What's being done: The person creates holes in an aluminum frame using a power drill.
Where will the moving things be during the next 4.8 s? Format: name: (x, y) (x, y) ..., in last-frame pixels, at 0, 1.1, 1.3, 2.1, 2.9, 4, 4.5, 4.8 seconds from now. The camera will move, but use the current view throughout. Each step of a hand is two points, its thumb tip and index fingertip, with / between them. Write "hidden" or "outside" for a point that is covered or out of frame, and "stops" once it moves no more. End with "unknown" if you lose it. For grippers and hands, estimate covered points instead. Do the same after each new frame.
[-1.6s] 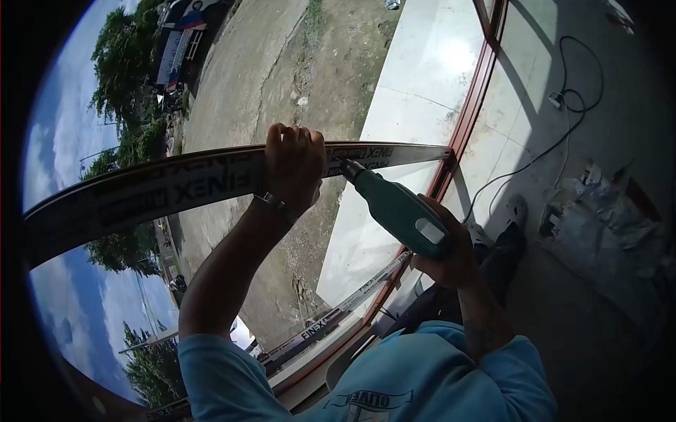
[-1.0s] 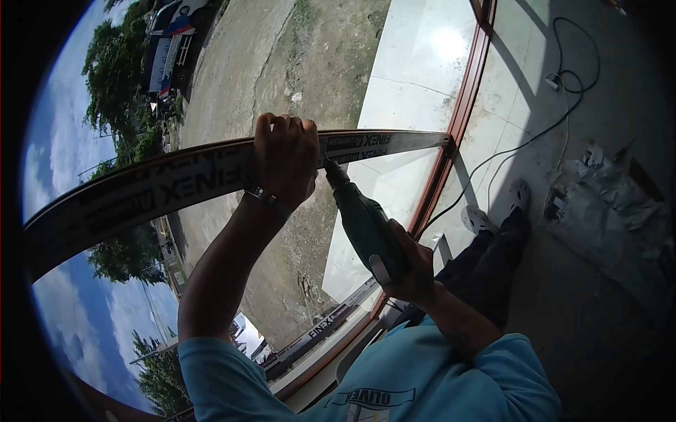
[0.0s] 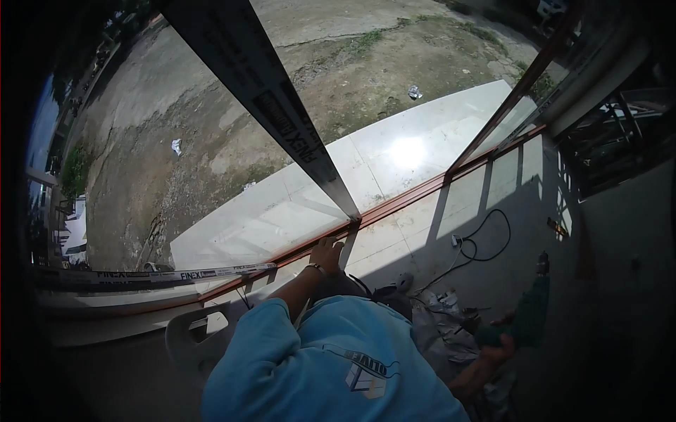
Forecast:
green power drill: (530, 308) outside outside (370, 78) (421, 94) (383, 93) (377, 90) (389, 89)
left hand: (339, 258)/(340, 251) (329, 151)/(299, 167) (327, 150)/(305, 161) (326, 152)/(321, 159) (327, 160)/(321, 166) (327, 154)/(324, 162) (330, 159)/(329, 165) (319, 168)/(317, 172)
right hand: (503, 338)/(517, 313) outside outside (380, 76)/(373, 76) (433, 94)/(428, 89) (393, 91)/(388, 87) (386, 88)/(381, 85) (401, 88)/(394, 83)

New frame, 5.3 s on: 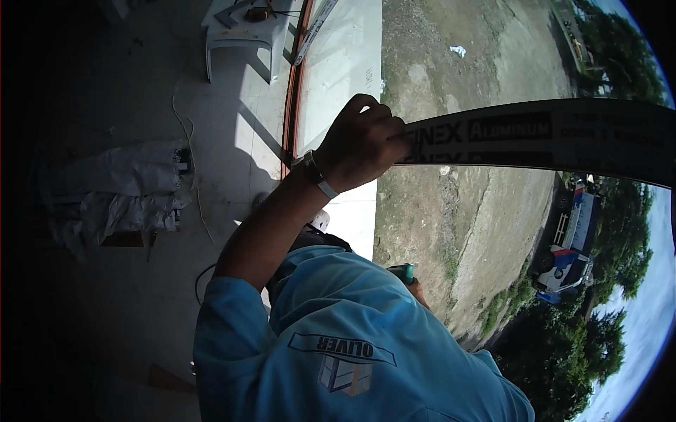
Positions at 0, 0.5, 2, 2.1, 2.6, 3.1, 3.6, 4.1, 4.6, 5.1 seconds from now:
green power drill: (401, 273) (399, 266) (395, 264) (397, 266) (397, 261) (392, 252) (390, 242) (402, 266) (406, 260) (401, 257)
left hand: (399, 147)/(397, 149) (403, 148)/(403, 149) (378, 157)/(378, 152) (394, 154)/(396, 148) (406, 159)/(411, 156) (409, 155)/(419, 156) (416, 147)/(420, 144) (419, 145)/(418, 143) stops
right hand: (397, 284)/(406, 279) (397, 279)/(405, 271) (391, 276)/(399, 268) (390, 276)/(399, 269) (391, 273)/(397, 265) (383, 263)/(391, 258) (386, 254)/(393, 246) (397, 269)/(403, 273) (397, 267)/(405, 270) (393, 262)/(402, 265)

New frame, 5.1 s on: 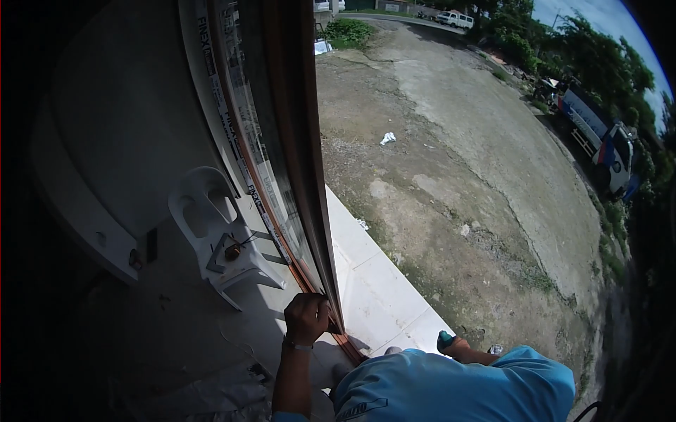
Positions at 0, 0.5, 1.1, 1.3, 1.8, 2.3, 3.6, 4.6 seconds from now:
green power drill: (445, 341) (427, 341) (441, 339) (443, 341) (440, 340) (446, 341) (432, 333) (382, 343)
right hand: (440, 350)/(452, 345) (427, 348)/(429, 342) (441, 352)/(447, 339) (442, 352)/(447, 339) (440, 353)/(448, 339) (439, 353)/(447, 339) (439, 342)/(437, 330) (379, 355)/(394, 339)

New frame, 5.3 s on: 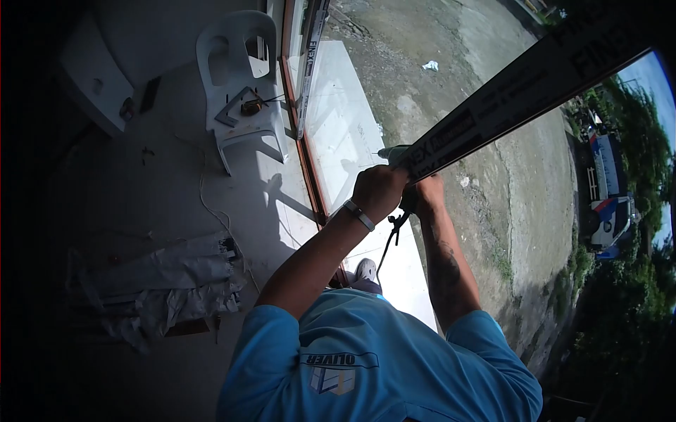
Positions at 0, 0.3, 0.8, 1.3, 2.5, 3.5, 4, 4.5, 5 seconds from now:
green power drill: (399, 156) (390, 153) (389, 152) (390, 150) (389, 154) (411, 193) (376, 161) (417, 194) (424, 184)
printed protective film strip: (414, 165) (414, 165) (414, 165) (414, 165) (414, 165) (414, 165) (414, 165) (402, 162) (399, 163)
left hand: (403, 179)/(401, 181) (400, 179)/(398, 179) (398, 176)/(396, 177) (402, 182)/(398, 180) (400, 178)/(396, 171) (399, 169)/(396, 159) (390, 156)/(387, 159) (394, 162)/(391, 151) (393, 154)/(393, 154)
right hand: (413, 162)/(417, 167) (403, 165)/(400, 156) (403, 165)/(400, 157) (404, 158)/(401, 157) (402, 160)/(399, 154) (402, 160)/(405, 156) (401, 164)/(405, 154) (408, 180)/(412, 187) (409, 178)/(414, 173)

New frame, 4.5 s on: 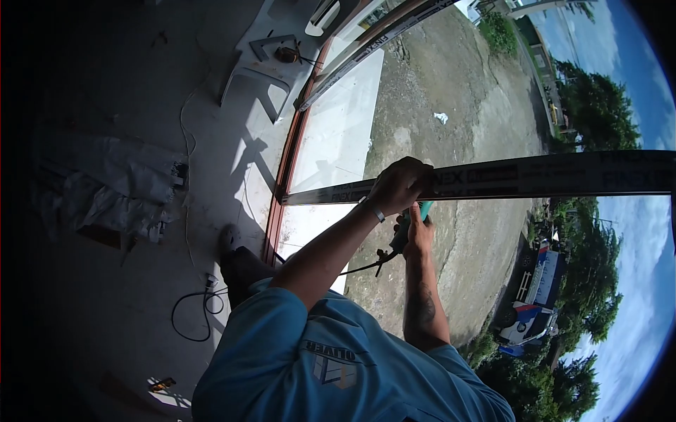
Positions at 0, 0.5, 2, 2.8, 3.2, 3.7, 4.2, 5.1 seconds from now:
green power drill: (414, 216) (430, 210) (408, 210) (418, 256) (415, 284) (404, 299) (380, 320) (359, 334)
printed protective film strip: (425, 181) (418, 181) (338, 194) (350, 190) stops
left hand: (425, 178)/(426, 167) (425, 171)/(423, 171) (294, 186)/(300, 190) (436, 170)/(428, 176) (455, 160)/(456, 171) (403, 189)/(407, 172) (383, 225)/(385, 190) (381, 221)/(380, 189)
right hand: (416, 200)/(411, 208) (424, 199)/(423, 197) (422, 194)/(416, 199) (419, 257)/(417, 259) (417, 283)/(413, 285) (408, 297)/(404, 300) (382, 318)/(380, 326) (364, 328)/(361, 345)

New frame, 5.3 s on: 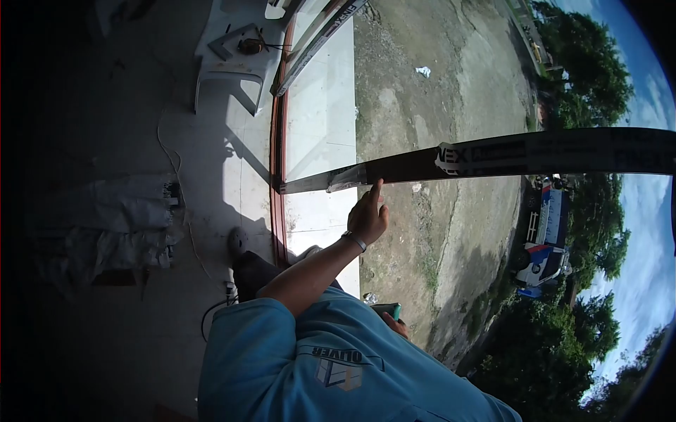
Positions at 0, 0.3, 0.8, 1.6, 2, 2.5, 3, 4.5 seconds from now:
green power drill: (387, 311) (400, 307) (439, 259) (455, 195) (475, 183) (455, 186) (441, 200) (389, 193)
left hand: (384, 209)/(377, 179) (386, 205)/(376, 181) (399, 189)/(384, 181) (395, 173)/(382, 170) (398, 170)/(382, 168) (438, 208)/(431, 182) (440, 201)/(432, 198) (389, 184)/(359, 176)
right hand: (384, 313)/(386, 319) (395, 310)/(390, 312) (436, 263)/(435, 258) (464, 211)/(460, 190) (482, 205)/(479, 181) (465, 196)/(457, 173) (459, 158)/(458, 153) (393, 165)/(391, 161)

